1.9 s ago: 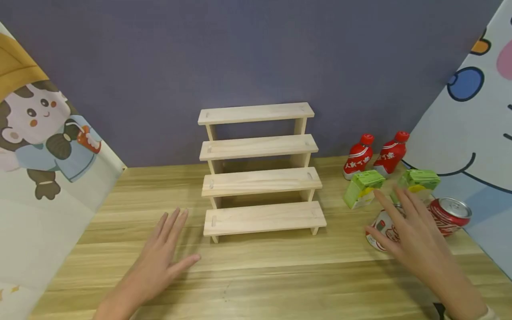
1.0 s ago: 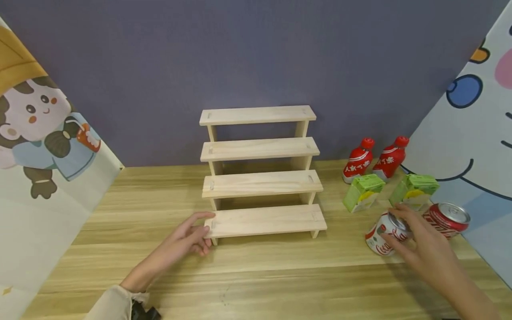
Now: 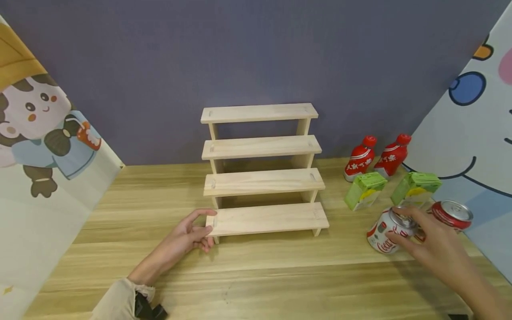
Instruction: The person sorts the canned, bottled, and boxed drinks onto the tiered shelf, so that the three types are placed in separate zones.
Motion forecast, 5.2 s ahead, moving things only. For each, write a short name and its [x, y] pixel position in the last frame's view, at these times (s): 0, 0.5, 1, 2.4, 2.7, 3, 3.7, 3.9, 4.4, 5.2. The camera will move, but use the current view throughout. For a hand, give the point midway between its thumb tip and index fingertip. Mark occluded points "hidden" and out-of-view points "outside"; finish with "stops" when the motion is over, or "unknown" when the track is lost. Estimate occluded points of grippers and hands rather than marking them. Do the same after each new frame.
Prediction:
white Coca-Cola can: [390, 231] [382, 223] [370, 206] [338, 161] [328, 151] [318, 140] [289, 109] [278, 103] [255, 92] [238, 90]
right hand: [395, 226] [385, 218] [374, 206] [341, 160] [330, 148] [320, 133] [288, 97] [274, 91] [249, 75] [230, 70]

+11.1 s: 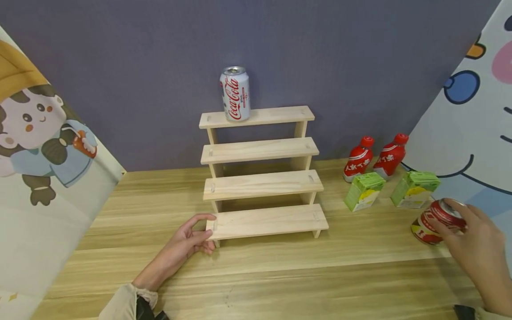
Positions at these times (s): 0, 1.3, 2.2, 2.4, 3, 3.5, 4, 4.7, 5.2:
red Coca-Cola can: [438, 222] [428, 219] [405, 193] [400, 184] [372, 152] [351, 129] [330, 104] [299, 87] [290, 90]
right hand: [447, 214] [442, 207] [416, 184] [408, 177] [381, 142] [359, 117] [337, 86] [300, 66] [290, 69]

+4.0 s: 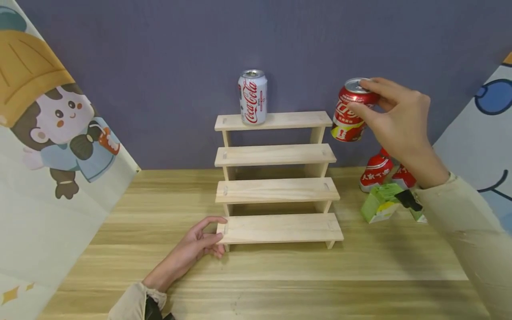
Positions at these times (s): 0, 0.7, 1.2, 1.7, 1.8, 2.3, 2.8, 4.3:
red Coca-Cola can: [354, 110] [319, 92] [309, 94] stops
right hand: [360, 92] [321, 70] [309, 72] [313, 76] [313, 77] [319, 77] [334, 88] [376, 151]

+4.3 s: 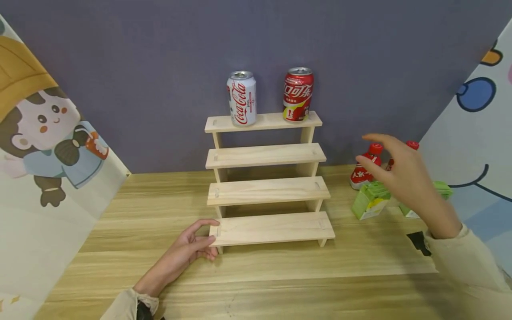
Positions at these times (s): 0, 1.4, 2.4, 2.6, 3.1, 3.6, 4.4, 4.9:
green juice carton: [370, 201] [371, 200] [371, 199] [371, 199] [371, 200] [370, 201] [365, 199] [359, 196]
right hand: [364, 150] [373, 196] [372, 192] [373, 192] [375, 192] [374, 193] [371, 193] [366, 190]

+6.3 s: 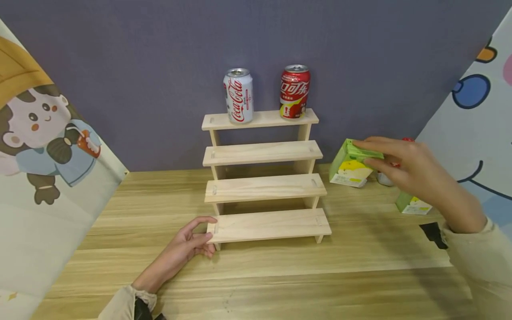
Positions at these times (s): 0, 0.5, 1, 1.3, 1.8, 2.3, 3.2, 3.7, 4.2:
green juice carton: [354, 164] [335, 152] [305, 148] [286, 146] [264, 134] [247, 133] stops
right hand: [364, 156] [343, 145] [313, 137] [292, 132] [266, 122] [245, 120] [243, 120] [247, 117] [269, 119]

